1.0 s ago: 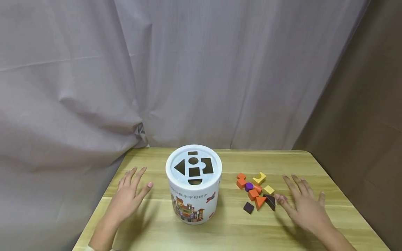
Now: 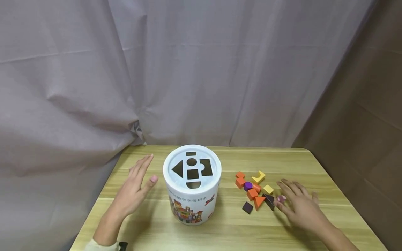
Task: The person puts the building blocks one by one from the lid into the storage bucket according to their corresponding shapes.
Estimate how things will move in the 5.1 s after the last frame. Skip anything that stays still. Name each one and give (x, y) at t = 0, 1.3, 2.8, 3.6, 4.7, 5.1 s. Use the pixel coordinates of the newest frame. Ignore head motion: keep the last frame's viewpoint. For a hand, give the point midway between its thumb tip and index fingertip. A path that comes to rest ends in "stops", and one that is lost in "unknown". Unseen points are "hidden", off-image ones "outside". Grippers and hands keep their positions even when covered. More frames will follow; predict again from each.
pink semicircle block: (281, 199) (281, 201) (282, 204) (269, 188) (230, 176) (212, 177)
left hand: (161, 165) (177, 167) (177, 167) unknown
right hand: (280, 191) (284, 201) (285, 204) (275, 189) (238, 178) (221, 177)

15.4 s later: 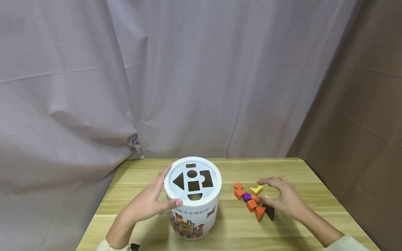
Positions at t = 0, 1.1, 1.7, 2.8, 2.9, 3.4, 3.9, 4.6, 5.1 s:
orange triangle block: (259, 213) (259, 213) (257, 215) (257, 216) (257, 216) (257, 221) (258, 224) (252, 214) (248, 196)

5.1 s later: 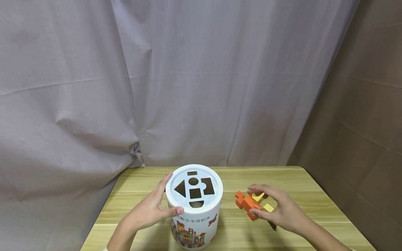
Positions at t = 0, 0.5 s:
orange triangle block: (249, 203) (234, 190)
right hand: (254, 200) (242, 188)

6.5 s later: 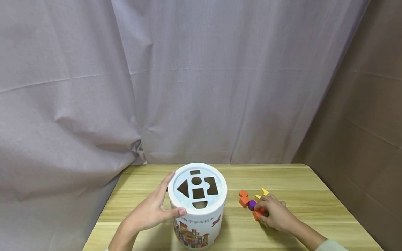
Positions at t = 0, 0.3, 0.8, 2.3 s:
orange cube block: (259, 214) (259, 215) (259, 211) (243, 189)
right hand: (261, 216) (261, 215) (262, 211) (248, 187)

